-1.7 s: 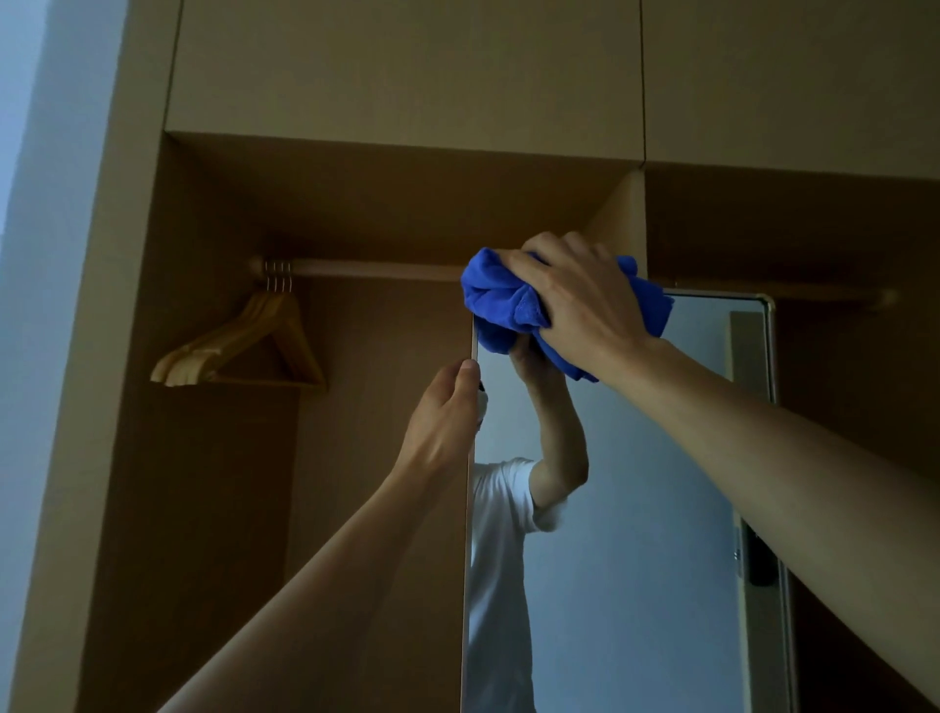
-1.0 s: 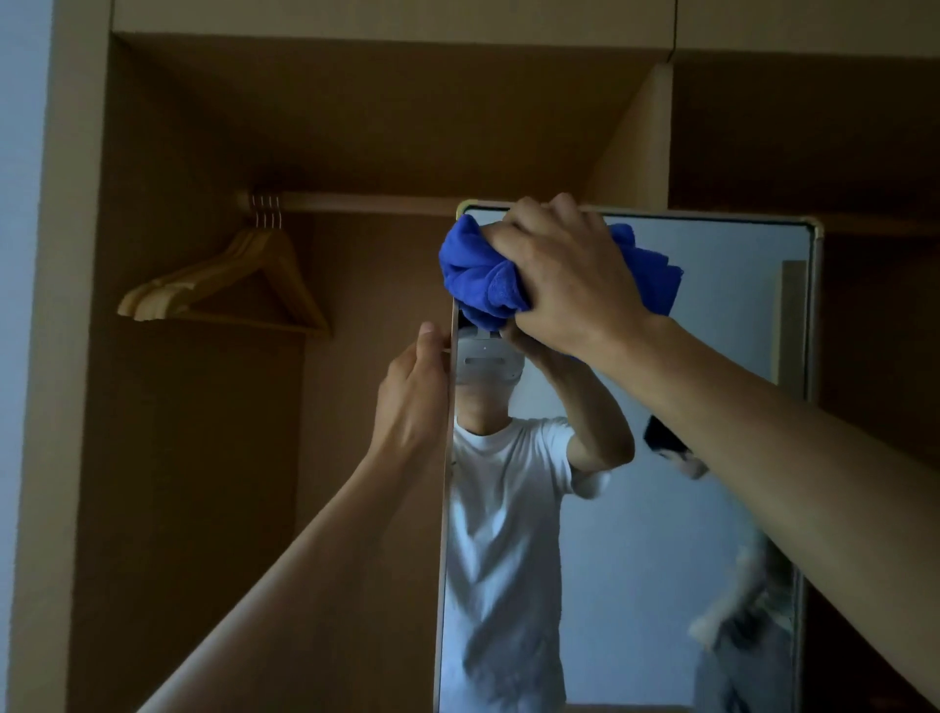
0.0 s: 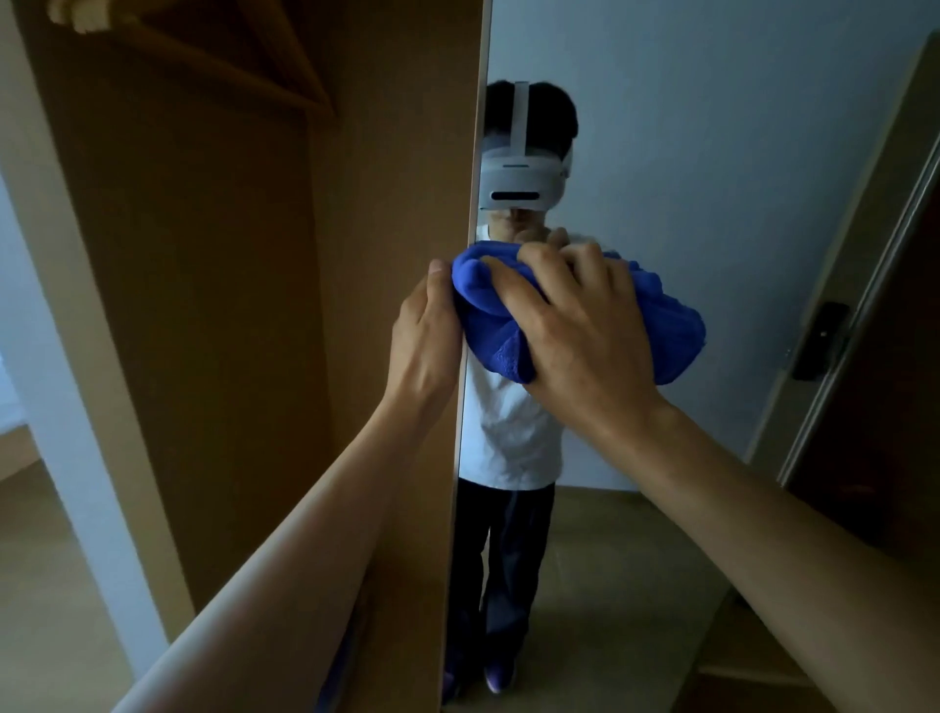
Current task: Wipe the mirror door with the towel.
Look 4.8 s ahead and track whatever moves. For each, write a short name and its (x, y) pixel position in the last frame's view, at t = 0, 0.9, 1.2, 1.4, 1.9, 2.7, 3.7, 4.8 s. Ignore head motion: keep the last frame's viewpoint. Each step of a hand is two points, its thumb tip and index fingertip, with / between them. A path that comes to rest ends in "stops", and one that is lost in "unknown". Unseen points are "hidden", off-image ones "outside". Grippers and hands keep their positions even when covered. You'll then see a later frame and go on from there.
blue towel: (570, 316) (536, 493) (525, 555) (518, 596) (509, 679) outside (608, 480) outside
left hand: (433, 255)/(485, 268) (436, 430)/(467, 442) (429, 485)/(460, 495) (426, 521)/(455, 528) (431, 580)/(456, 592) (433, 625)/(451, 633) (503, 414)/(498, 382) outside
right hand: (513, 313)/(501, 254) (492, 492)/(481, 447) (489, 552)/(473, 510) (484, 592)/(470, 552) (474, 684)/(461, 636) outside (591, 473)/(574, 424) outside

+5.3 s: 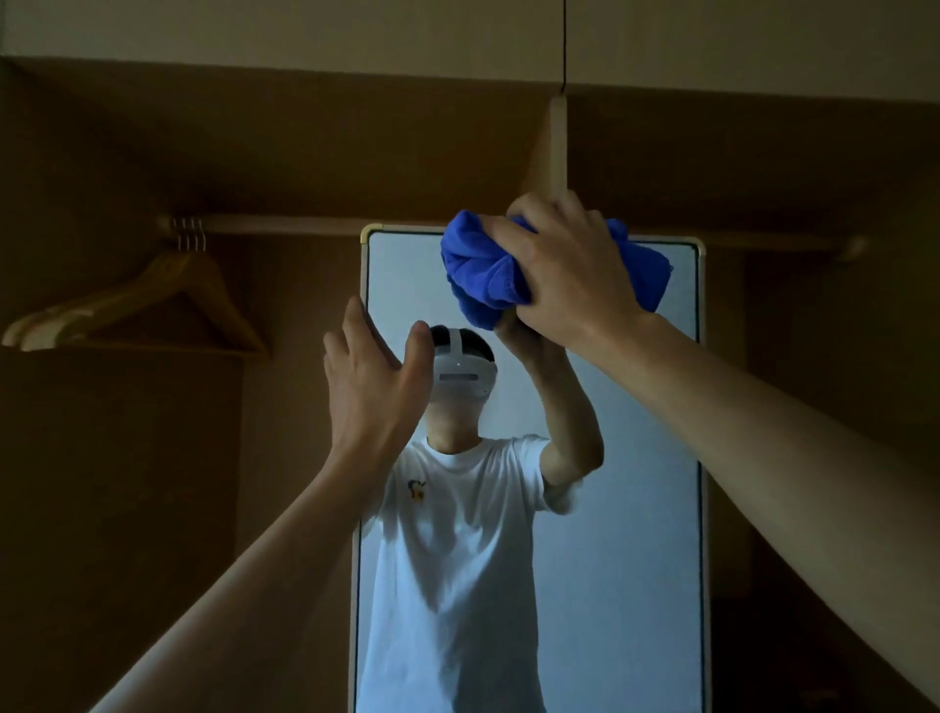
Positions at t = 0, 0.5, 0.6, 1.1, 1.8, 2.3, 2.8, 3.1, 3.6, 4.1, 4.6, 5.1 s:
blue towel: (543, 268) (536, 382) (532, 412) (533, 547) outside outside outside outside outside outside outside outside
left hand: (419, 324)/(351, 294) (418, 413)/(352, 370) (418, 428)/(350, 383) (420, 530)/(347, 475) (425, 708)/(343, 642) outside outside outside outside outside outside outside/(589, 663)
right hand: (512, 284)/(486, 217) (498, 394)/(484, 343) (494, 419)/(481, 370) (497, 548)/(477, 497) outside/(476, 688) outside outside outside outside outside outside outside/(596, 677)

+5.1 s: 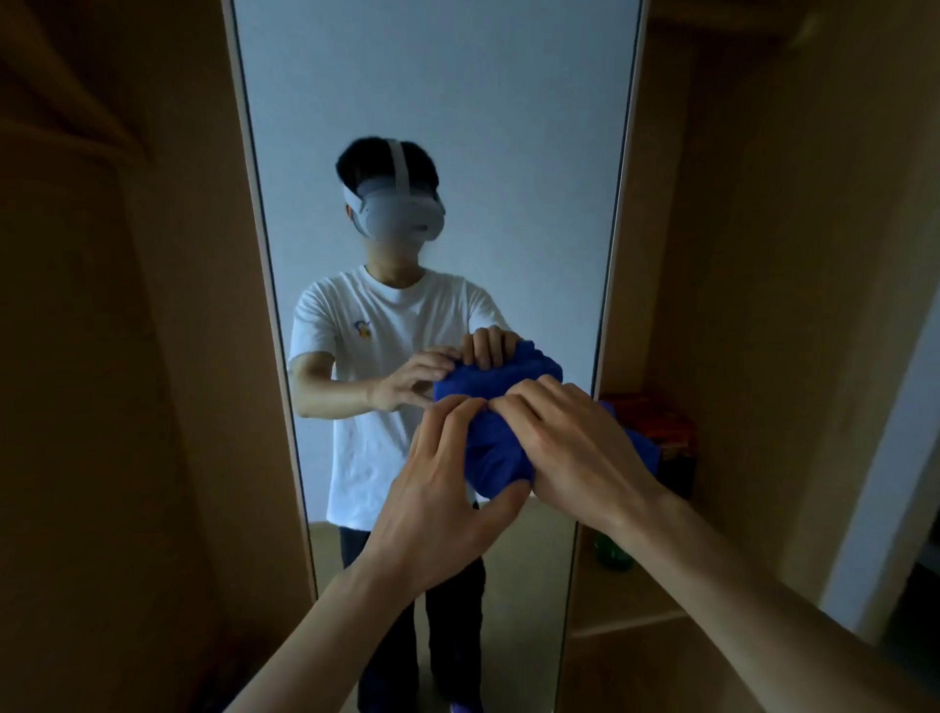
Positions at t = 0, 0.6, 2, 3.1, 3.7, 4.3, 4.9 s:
blue towel: (535, 444) (582, 219) (609, 17) (588, 177) (573, 317) (562, 429) (556, 545)
left hand: (529, 485)/(492, 397) (528, 264)/(527, 206) (569, 39)/outside (547, 214)/(548, 143) (536, 347)/(529, 292) (531, 465)/(521, 409) (522, 580)/(511, 524)
right hand: (528, 443)/(500, 414) (567, 252)/(571, 138) (585, 52)/outside (564, 215)/(576, 134) (560, 337)/(561, 280) (557, 441)/(547, 397) (554, 559)/(535, 514)

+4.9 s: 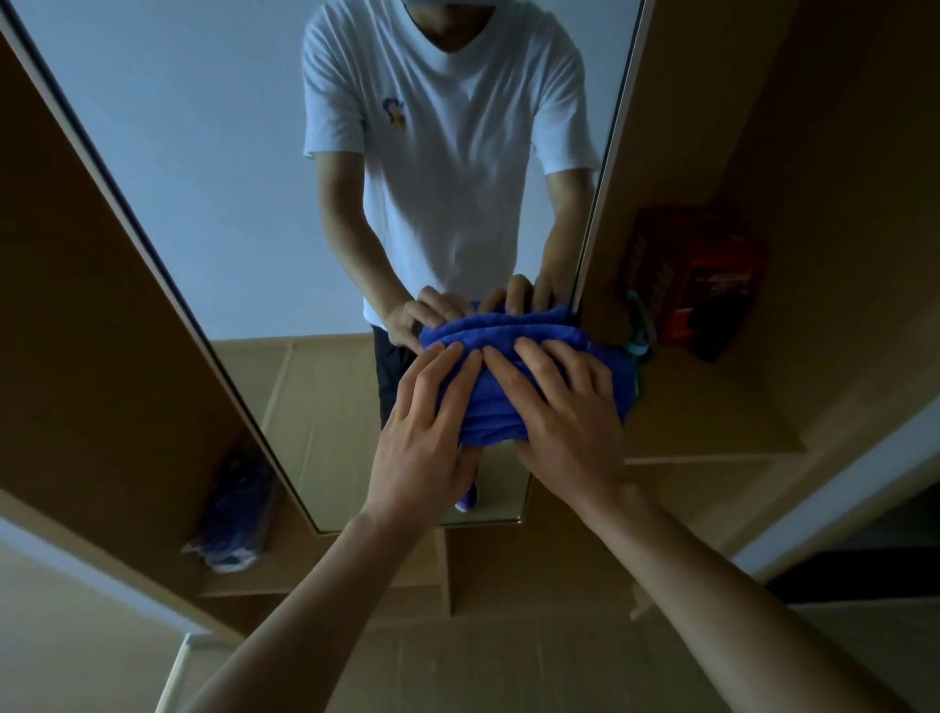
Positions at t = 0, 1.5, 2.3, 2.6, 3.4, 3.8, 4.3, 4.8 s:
blue towel: (523, 385) (501, 550) (477, 493) (470, 403) outside hidden hidden hidden
left hand: (473, 419)/(466, 355) (460, 568)/(466, 517) (450, 513)/(464, 456) (436, 427)/(437, 344) outside unknown
right hand: (521, 400)/(500, 346) (491, 572)/(486, 534) (460, 509)/(459, 456) (465, 427)/(458, 365) outside unknown

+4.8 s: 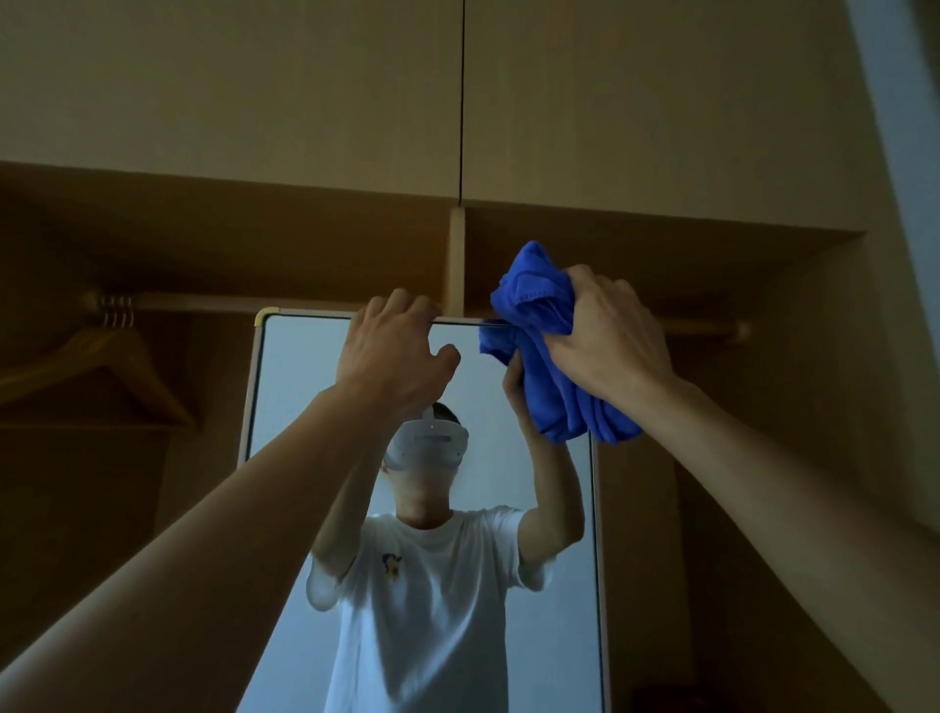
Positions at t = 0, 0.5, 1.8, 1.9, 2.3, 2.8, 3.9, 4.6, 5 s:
blue towel: (555, 331) (575, 306) (424, 309) (437, 312) (564, 322) (413, 316) (351, 310) (391, 317) (292, 312)
left hand: (453, 346)/(434, 313) (454, 343)/(427, 308) (373, 322)/(373, 321) (367, 324)/(369, 306) (326, 318)/(327, 281) (315, 327)/(291, 284) (284, 345)/(264, 292) (271, 368)/(262, 319) (279, 375)/(266, 329)
right hand: (540, 325)/(558, 296) (564, 297)/(588, 265) (410, 292)/(428, 257) (427, 297)/(440, 260) (541, 299)/(564, 277) (397, 298)/(413, 268) (327, 289)/(351, 266) (372, 293)/(392, 281) (271, 292)/(291, 267)

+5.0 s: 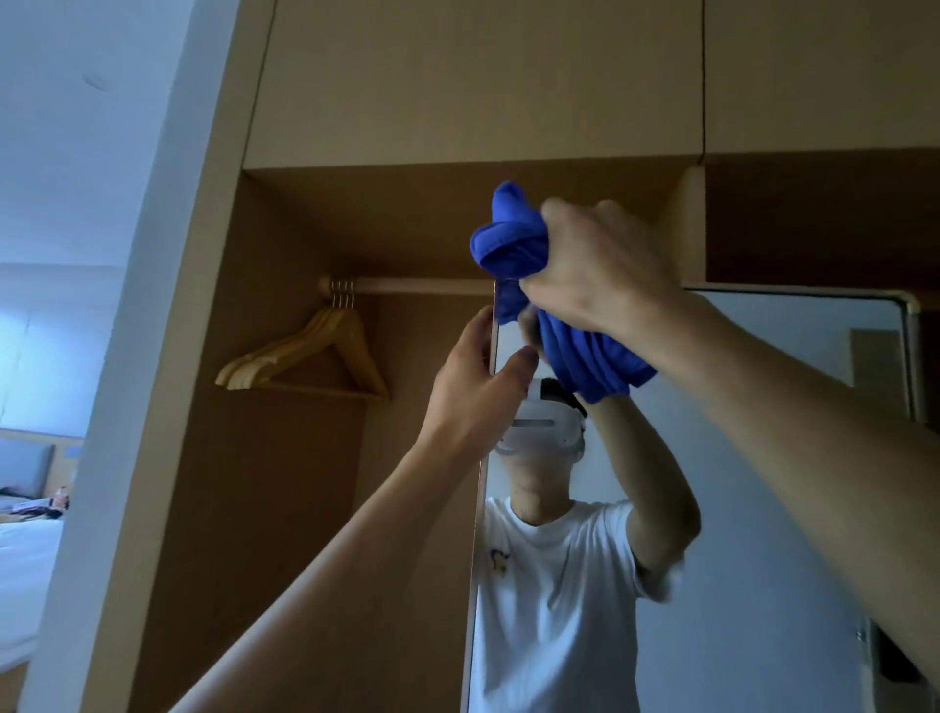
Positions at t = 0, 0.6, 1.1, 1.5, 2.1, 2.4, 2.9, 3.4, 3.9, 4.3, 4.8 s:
blue towel: (543, 287) (501, 327) (489, 435) (483, 381) (485, 455) (490, 391) (474, 602) (484, 526) (497, 705) (495, 591) outside
left hand: (536, 351)/(510, 305) (498, 413)/(502, 413) (486, 507)/(485, 503) (483, 594)/(485, 568) (483, 643)/(478, 606) (482, 659)/(478, 618) (476, 700)/(476, 649) (444, 703)/(474, 696) (385, 694)/(462, 699) (376, 710)/outside (369, 708)/outside
right hand: (524, 267)/(546, 240) (496, 331)/(474, 287) (481, 452)/(470, 398) (476, 393)/(469, 356) (489, 479)/(479, 427) (488, 414)/(481, 367) (452, 627)/(459, 568) (490, 537)/(473, 491) outside/(452, 656) (488, 601)/(455, 546) outside

